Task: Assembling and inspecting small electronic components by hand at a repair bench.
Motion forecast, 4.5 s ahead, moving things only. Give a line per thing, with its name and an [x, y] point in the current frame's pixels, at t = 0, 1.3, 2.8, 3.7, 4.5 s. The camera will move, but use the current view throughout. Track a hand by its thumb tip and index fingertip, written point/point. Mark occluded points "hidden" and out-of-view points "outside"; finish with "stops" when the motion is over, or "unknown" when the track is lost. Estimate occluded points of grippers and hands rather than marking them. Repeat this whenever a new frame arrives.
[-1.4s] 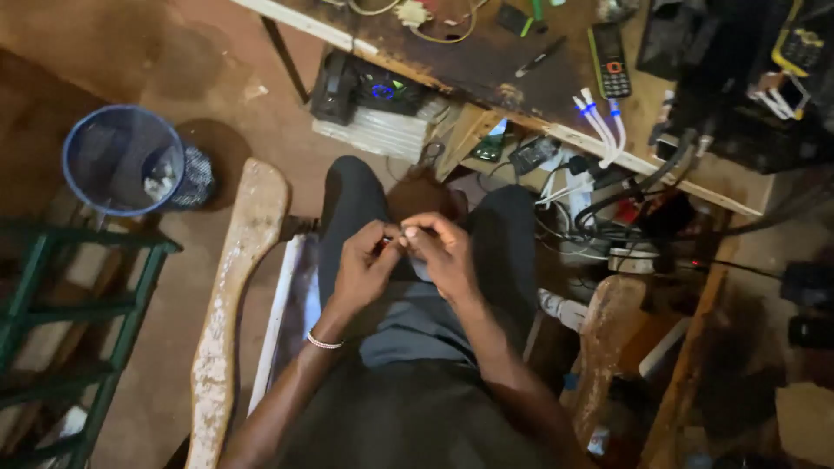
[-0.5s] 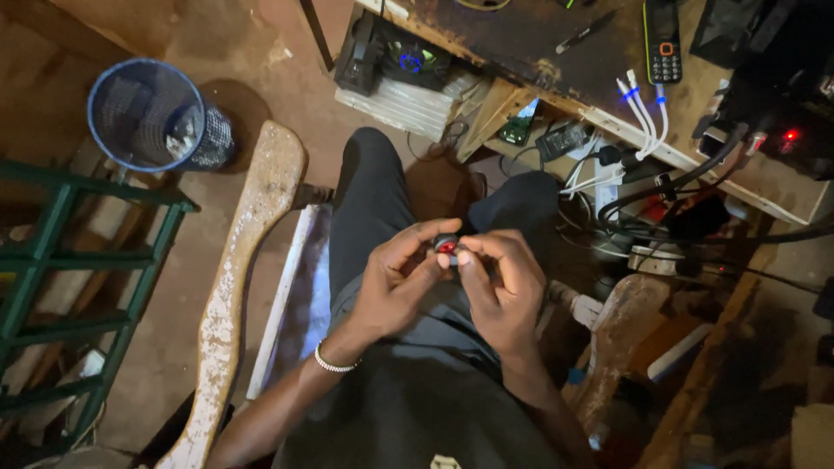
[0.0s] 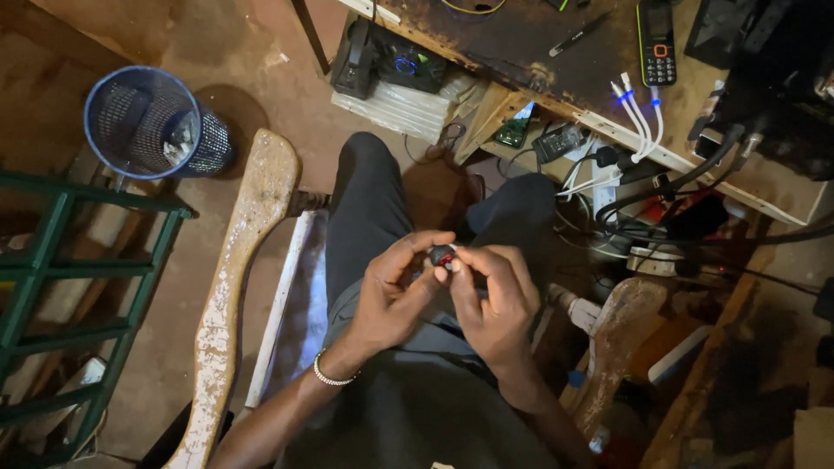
small round black rocker switch with red button: [443, 255] [446, 268] [456, 273] stops
left hand: [448, 267]/[454, 231] [445, 269]/[459, 261] [452, 288]/[460, 260] [449, 275]/[457, 249] [455, 279]/[464, 253]
right hand: [461, 255]/[457, 249] [465, 271]/[463, 268] [477, 283]/[473, 273] [471, 267]/[464, 265] [478, 275]/[472, 274]

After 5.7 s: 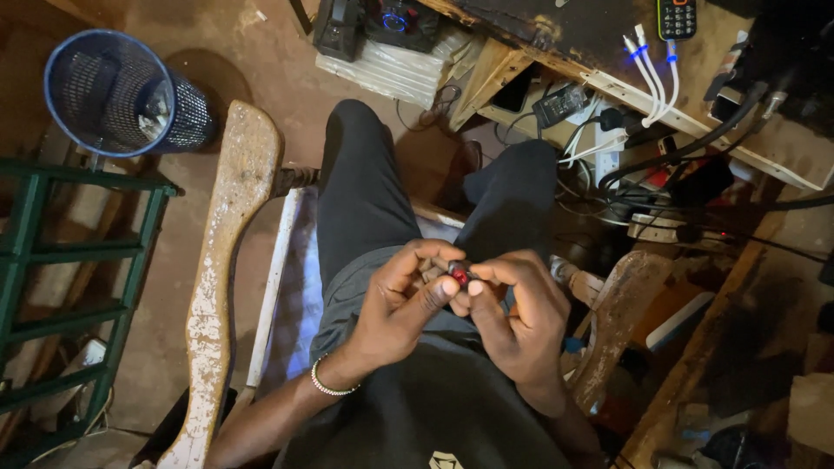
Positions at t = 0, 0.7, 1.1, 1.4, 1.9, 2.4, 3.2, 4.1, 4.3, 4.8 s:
left hand: [453, 280]/[461, 251] [453, 285]/[469, 262] [457, 290]/[472, 262] [454, 286]/[473, 259] [455, 293]/[479, 265] [459, 291]/[475, 262] [450, 283]/[464, 265] [446, 288]/[468, 265] [436, 285]/[458, 262] [428, 267]/[453, 262]
right hand: [481, 273]/[475, 265] [481, 282]/[478, 273] [485, 283]/[480, 275] [486, 284]/[482, 274] [484, 293]/[482, 279] [482, 288]/[481, 277] [470, 287]/[467, 278] [486, 286]/[471, 279] [481, 288]/[475, 275] [469, 291]/[471, 274]

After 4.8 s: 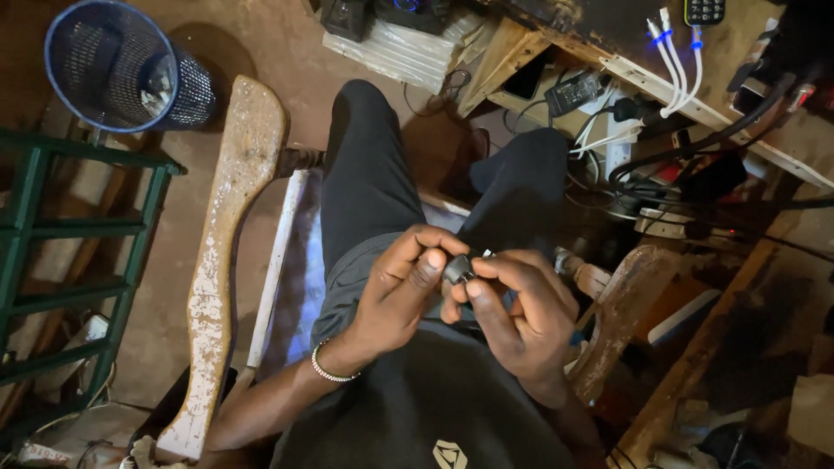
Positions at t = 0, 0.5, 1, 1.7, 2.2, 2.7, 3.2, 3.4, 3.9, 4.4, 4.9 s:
small round black rocker switch with red button: [459, 270] [449, 256] [407, 251] [422, 242] [429, 238] [435, 248] [435, 252] [438, 249] [449, 251] stops
left hand: [437, 253]/[462, 249] [428, 255]/[440, 242] [403, 270]/[393, 250] [397, 275]/[398, 252] [401, 282]/[403, 233] [412, 275]/[429, 234] [418, 270]/[421, 266] [425, 267]/[423, 261] [441, 271]/[439, 238] [450, 258]/[448, 223] [454, 259]/[452, 225]
right hand: [479, 280]/[481, 263] [454, 263]/[463, 248] [423, 260]/[429, 242] [445, 243]/[457, 226] [454, 241]/[464, 225] [455, 251]/[466, 239] [457, 261]/[459, 247] [459, 260]/[461, 247] [467, 265]/[470, 248] [460, 256]/[470, 247] [460, 249]/[470, 240]

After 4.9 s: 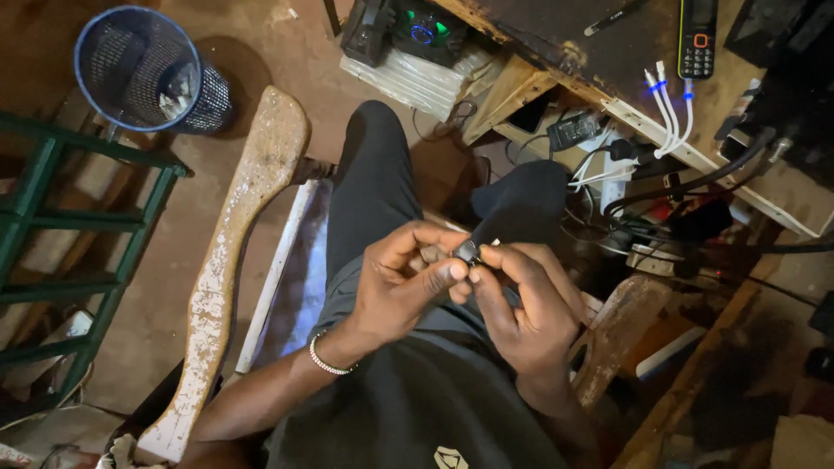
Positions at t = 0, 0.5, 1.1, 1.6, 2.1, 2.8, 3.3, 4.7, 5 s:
small round black rocker switch with red button: [467, 253] [474, 263] [473, 266] [472, 270] [468, 264] [468, 253] [464, 252] [467, 257] [466, 259]
left hand: [467, 266]/[467, 235] [465, 278]/[477, 248] [465, 281]/[475, 251] [466, 284]/[476, 252] [459, 275]/[468, 250] [463, 266]/[463, 241] [460, 262]/[457, 241] [463, 266]/[468, 234] [464, 269]/[468, 238]
right hand: [476, 256]/[486, 248] [484, 279]/[494, 265] [490, 292]/[502, 286] [498, 278]/[490, 285] [499, 287]/[504, 281] [490, 258]/[490, 257] [484, 269]/[493, 262] [486, 260]/[493, 260] [493, 260]/[491, 259]

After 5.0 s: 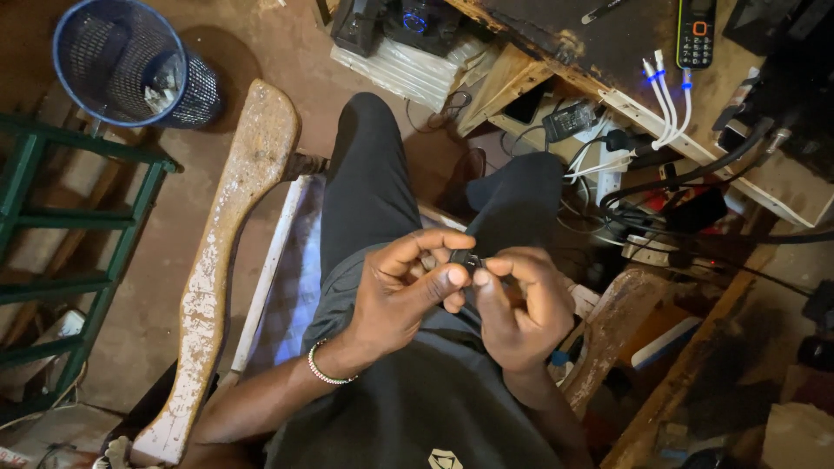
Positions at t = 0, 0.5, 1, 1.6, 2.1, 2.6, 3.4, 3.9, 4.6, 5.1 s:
right hand: [490, 260]/[489, 258] [486, 267]/[490, 267] [484, 272]/[491, 271] [483, 271]/[491, 268] [494, 263]/[495, 252] [490, 266]/[494, 269] [486, 259]/[485, 255] [520, 251]/[517, 246] [493, 262]/[492, 256] [492, 263]/[492, 259]

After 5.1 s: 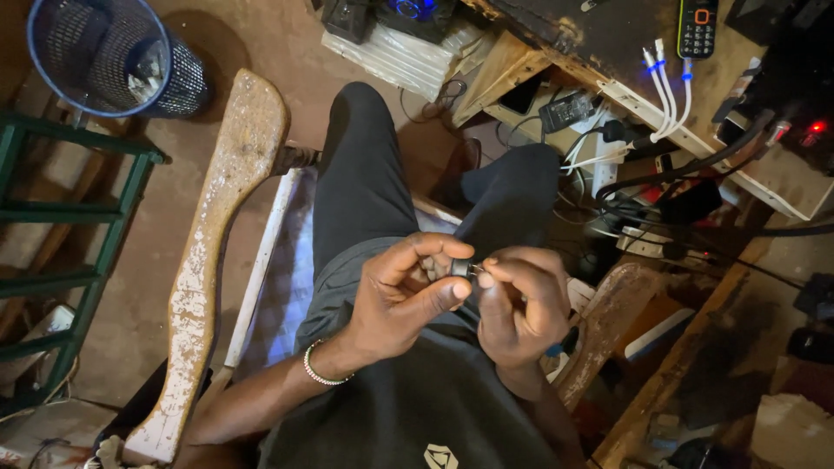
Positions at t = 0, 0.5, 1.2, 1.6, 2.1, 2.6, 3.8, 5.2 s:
small round black rocker switch with red button: [461, 268] [463, 269] [464, 269] [467, 272] [466, 271] [470, 278] [472, 274] [475, 280]
left hand: [465, 283]/[462, 245] [465, 284]/[462, 246] [470, 285]/[467, 247] [472, 287]/[470, 251] [469, 288]/[466, 251] [476, 297]/[472, 258] [478, 288]/[479, 255] [501, 299]/[503, 265]
right hand: [489, 265]/[489, 261] [490, 267]/[490, 264] [487, 268]/[486, 264] [486, 270]/[489, 262] [490, 261]/[483, 263] [492, 272]/[494, 266] [485, 283]/[492, 276] [486, 286]/[485, 285]

